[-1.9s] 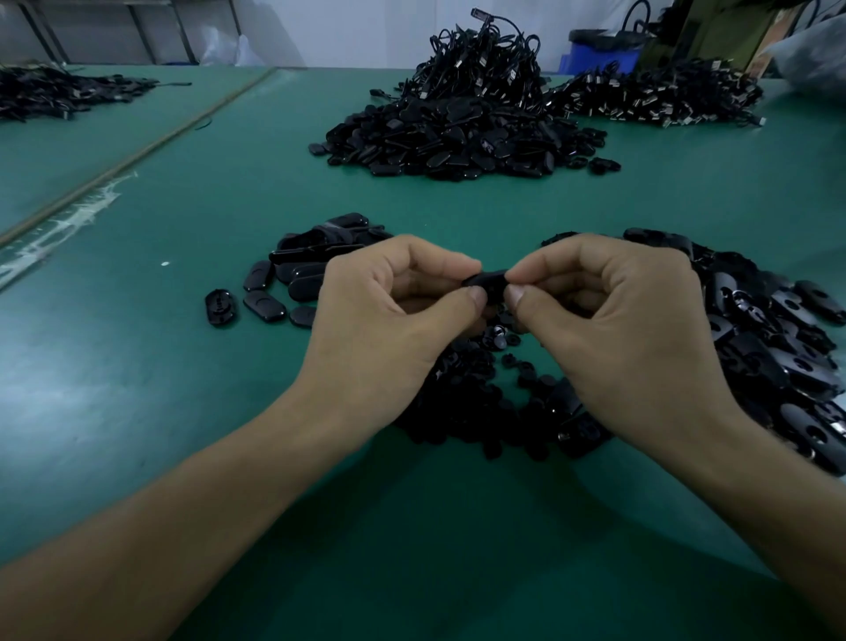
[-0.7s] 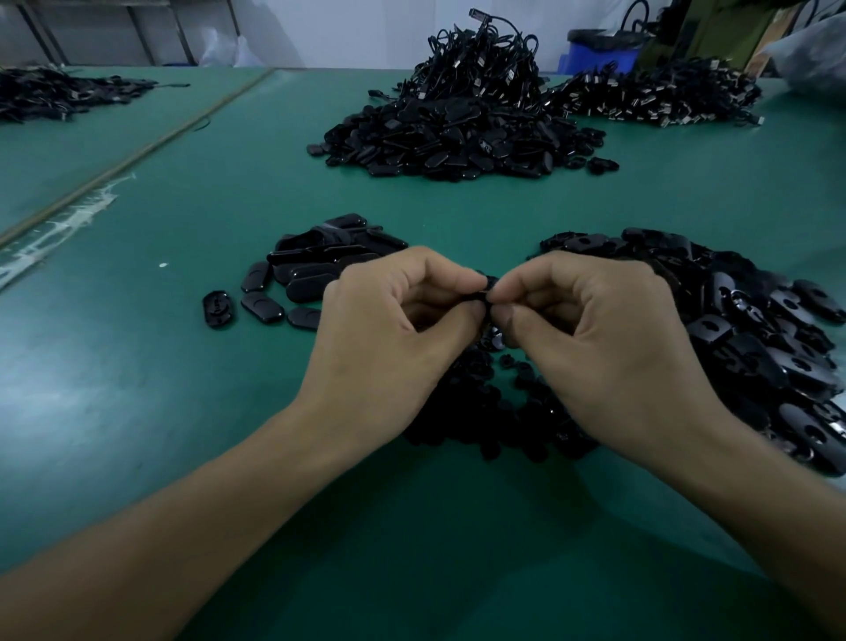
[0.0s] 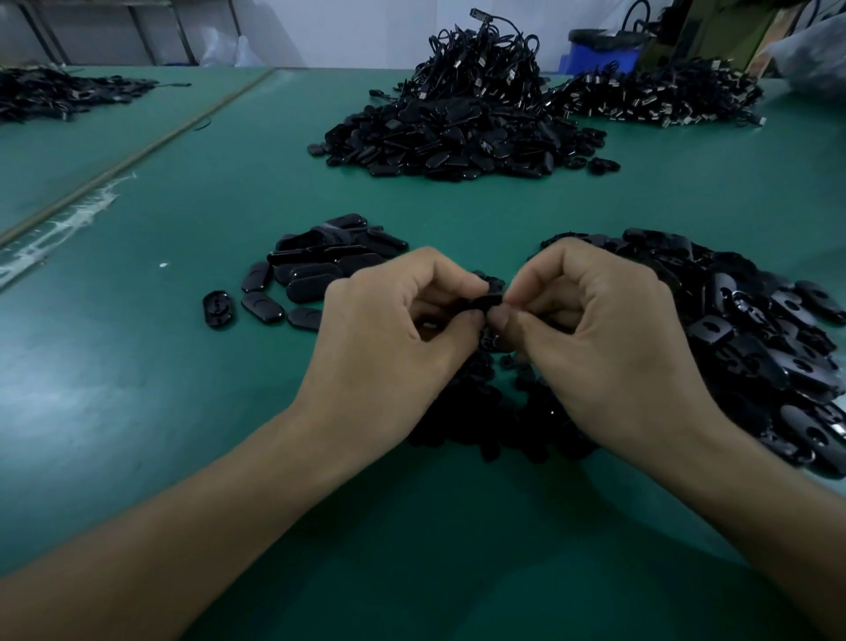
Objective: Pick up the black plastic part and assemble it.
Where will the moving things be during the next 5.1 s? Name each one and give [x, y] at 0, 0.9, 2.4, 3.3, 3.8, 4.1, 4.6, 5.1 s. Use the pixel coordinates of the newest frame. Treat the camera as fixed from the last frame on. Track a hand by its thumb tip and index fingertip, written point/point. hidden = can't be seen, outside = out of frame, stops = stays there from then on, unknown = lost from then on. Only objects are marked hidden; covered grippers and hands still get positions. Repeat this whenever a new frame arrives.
black oval plastic shell: [476, 304] [468, 301] [370, 255] [317, 263] hidden hidden hidden hidden
black oval plastic shell: hidden hidden hidden [579, 348] [513, 318] [507, 313] [496, 304] [343, 238]
left hand: [477, 316]/[486, 296] [476, 315]/[484, 282] [377, 253]/[365, 235] [342, 258]/[328, 240] [333, 247]/[347, 235] [402, 256]/[413, 248] [476, 304]/[486, 277] [332, 234]/[341, 217]
right hand: [484, 309]/[504, 307] [485, 310]/[481, 296] [545, 319]/[528, 320] [554, 378]/[541, 335] [530, 323]/[521, 308] [527, 313]/[519, 296] [522, 310]/[512, 296] [524, 338]/[520, 338]

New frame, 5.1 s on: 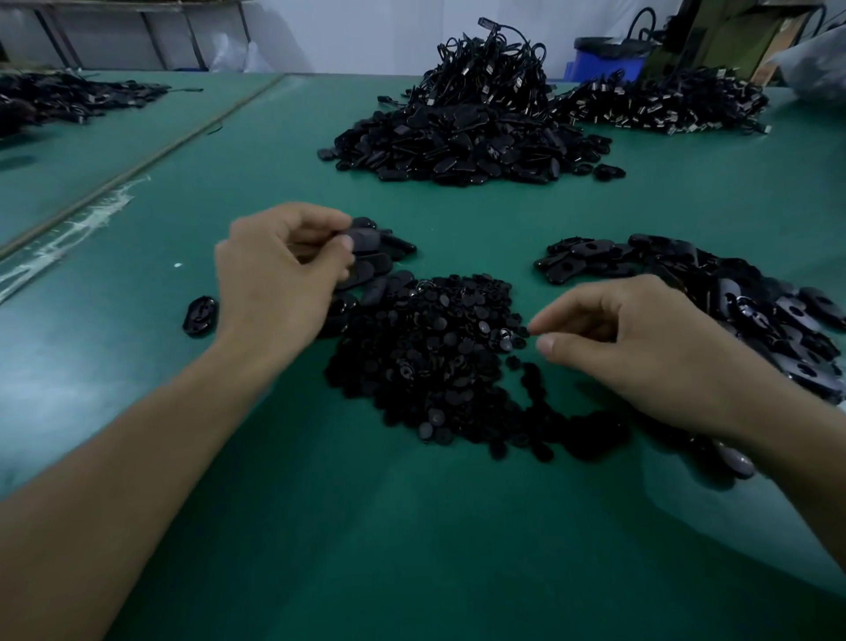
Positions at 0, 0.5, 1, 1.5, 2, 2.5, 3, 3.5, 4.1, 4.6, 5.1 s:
black oval plastic shell: [354, 242] [336, 259] hidden hidden hidden hidden hidden hidden hidden hidden hidden
black oval plastic shell: [595, 435] [589, 427] [562, 352] [569, 318] [524, 317] [487, 281] [451, 257] [459, 278] [458, 285] [455, 287] [473, 295]
left hand: [344, 238]/[353, 222] [341, 253]/[334, 247] [342, 253]/[325, 245] [339, 240]/[343, 237] [505, 307]/[507, 298] [468, 280]/[487, 265] [437, 251]/[451, 249] [445, 275]/[447, 264] [444, 292]/[447, 274] [445, 292]/[447, 276] [461, 300]/[463, 284]
right hand: [529, 341]/[526, 340] [580, 456]/[547, 388] [554, 358]/[575, 348] [569, 328]/[571, 319] [522, 304]/[547, 296] [527, 308]/[527, 287] [515, 348]/[534, 358] [507, 364]/[514, 369] [533, 333]/[520, 354] [536, 343]/[511, 338] [529, 310]/[523, 285]

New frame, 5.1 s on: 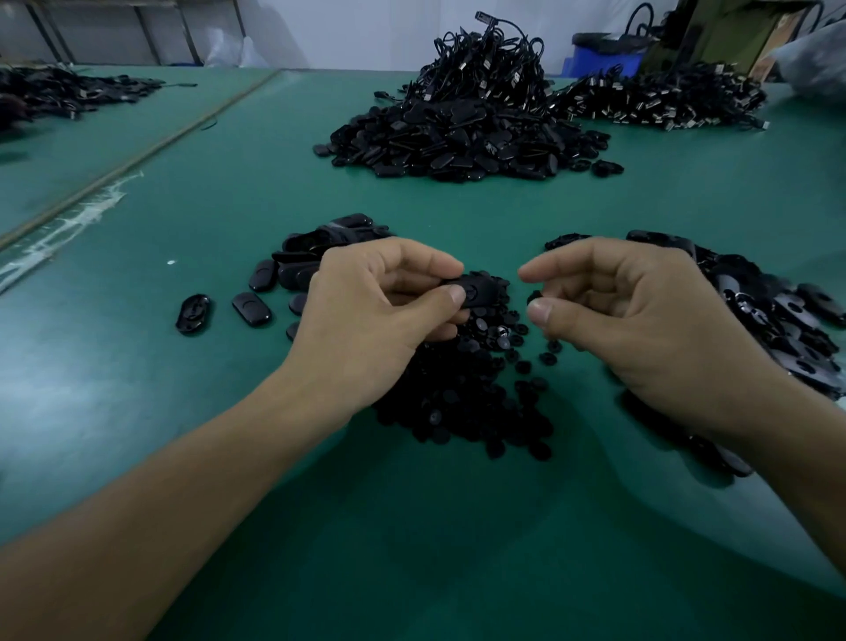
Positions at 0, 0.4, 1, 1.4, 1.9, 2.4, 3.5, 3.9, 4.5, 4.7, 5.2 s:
black oval plastic shell: [469, 292] [478, 295] [491, 306] [495, 305] [496, 304] [488, 313] [473, 310] [467, 308] [491, 278] [495, 278] [496, 294]
small black plastic button: [535, 299] [541, 286] [516, 303] hidden hidden hidden hidden hidden hidden hidden hidden
left hand: [457, 297]/[459, 281] [466, 300]/[468, 283] [480, 309]/[485, 290] [489, 312]/[493, 288] [497, 311]/[504, 288] [491, 318]/[511, 300] [480, 317]/[503, 292] [481, 310]/[499, 285] [479, 286]/[482, 261] [488, 292]/[486, 265] [486, 303]/[511, 275]
right hand: [526, 307]/[519, 282] [535, 296]/[522, 283] [519, 303]/[513, 299] [512, 296]/[521, 283] [510, 306]/[550, 297] [504, 309]/[542, 303] [497, 306]/[552, 317] [501, 301]/[532, 313] [522, 274]/[589, 284] [518, 275]/[588, 288] [511, 293]/[572, 306]

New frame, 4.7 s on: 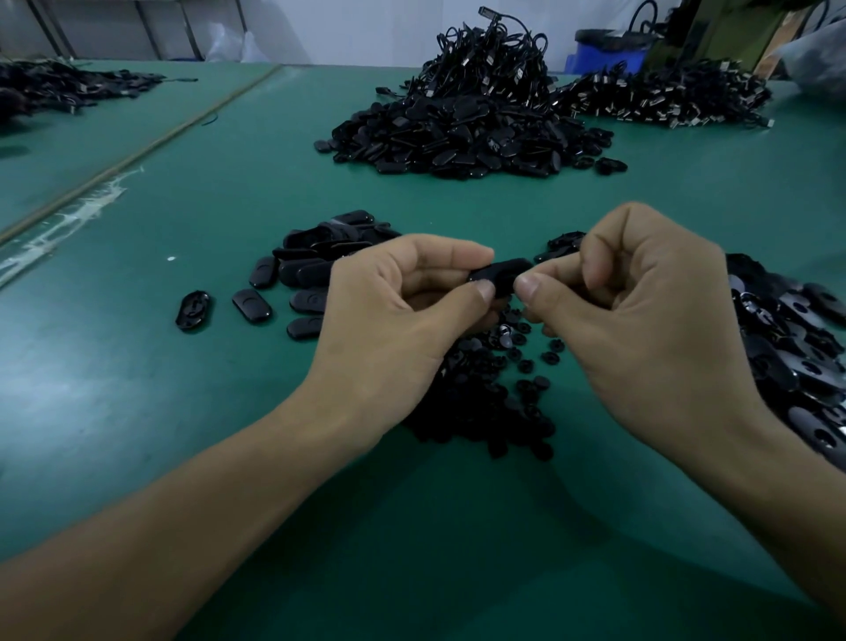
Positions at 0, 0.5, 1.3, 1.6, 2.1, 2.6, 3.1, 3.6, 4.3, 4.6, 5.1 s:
black oval plastic shell: [500, 276] [500, 293] [481, 302] [484, 300] [487, 311] [482, 319] [369, 249] [346, 270] hidden hidden hidden
black oval plastic shell: hidden hidden hidden hidden hidden hidden hidden [599, 308] [506, 300] [498, 293] [465, 274]
left hand: [491, 290]/[490, 263] [490, 301]/[516, 273] [491, 320]/[499, 288] [490, 322]/[486, 287] [490, 331]/[499, 302] [484, 332]/[492, 308] [369, 248]/[377, 228] [359, 265]/[353, 267] [474, 292]/[483, 283] [476, 302]/[490, 280] [449, 279]/[457, 261]
right hand: [523, 273]/[594, 287] [515, 291]/[577, 305] [500, 306]/[491, 288] [500, 316]/[500, 297] [500, 328]/[507, 318] [493, 330]/[496, 326] [597, 309]/[597, 285] [568, 318]/[573, 291] [534, 301]/[526, 282] [537, 298]/[523, 279] [509, 331]/[510, 331]

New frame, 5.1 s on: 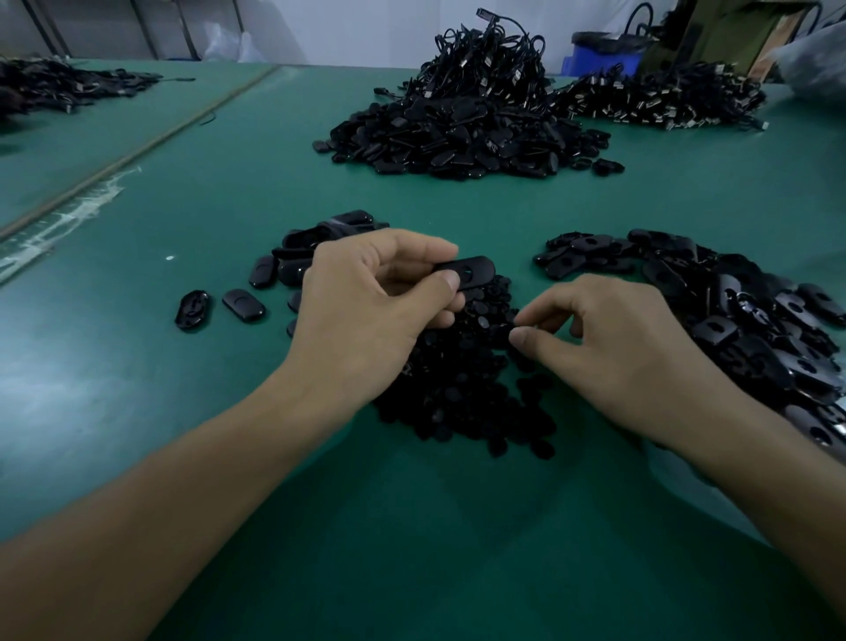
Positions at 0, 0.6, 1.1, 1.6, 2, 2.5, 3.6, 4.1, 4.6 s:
black oval plastic shell: [465, 274] [472, 279] [476, 286] [477, 289] [479, 292] [484, 288] [484, 303] stops
left hand: [449, 278]/[458, 260] [456, 285]/[465, 267] [462, 290]/[469, 275] [461, 295]/[468, 279] [467, 298]/[471, 281] [476, 297]/[479, 275] [483, 313]/[503, 289] [483, 310]/[508, 284] [477, 304]/[501, 281]
right hand: [508, 330]/[509, 330] [518, 327]/[512, 329] [511, 327]/[511, 333] [510, 298]/[525, 296] [510, 302]/[523, 274] [508, 289]/[508, 274] [502, 310]/[493, 308] [498, 308]/[498, 305] [496, 305]/[506, 292]

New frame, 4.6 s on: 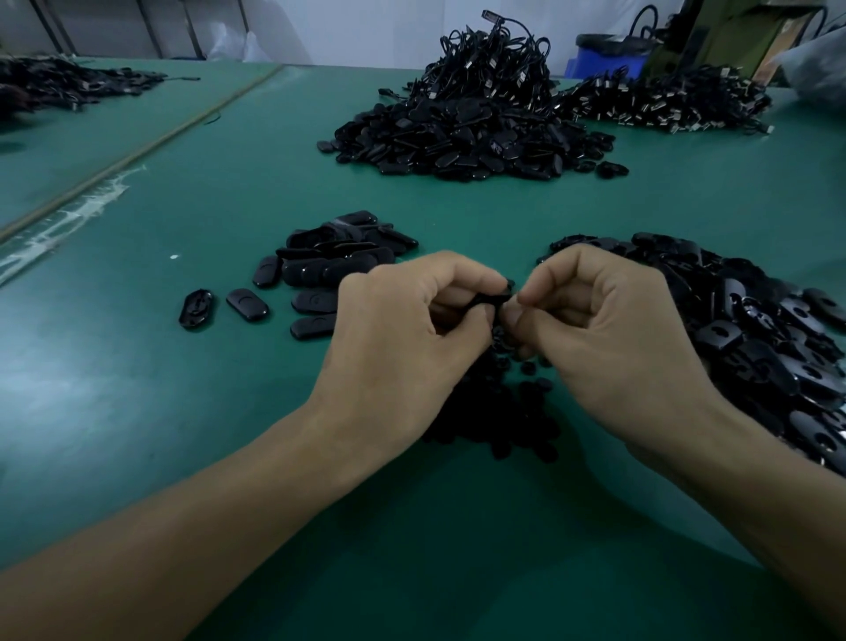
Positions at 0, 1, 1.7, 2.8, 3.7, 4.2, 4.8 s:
black oval plastic shell: [486, 301] [462, 306] [483, 301] [472, 295] [353, 271] [344, 276] hidden
black oval plastic shell: hidden hidden hidden hidden [581, 301] [573, 312] [546, 300]
left hand: [481, 307]/[506, 284] [475, 311]/[492, 288] [489, 318]/[500, 288] [470, 302]/[476, 277] [371, 266]/[354, 261] [371, 274]/[359, 258] [482, 304]/[484, 282]
right hand: [500, 309]/[511, 296] [487, 328]/[481, 320] [492, 320]/[501, 305] [507, 293]/[493, 287] [564, 302]/[565, 275] [554, 314]/[544, 286] [551, 271]/[541, 270]

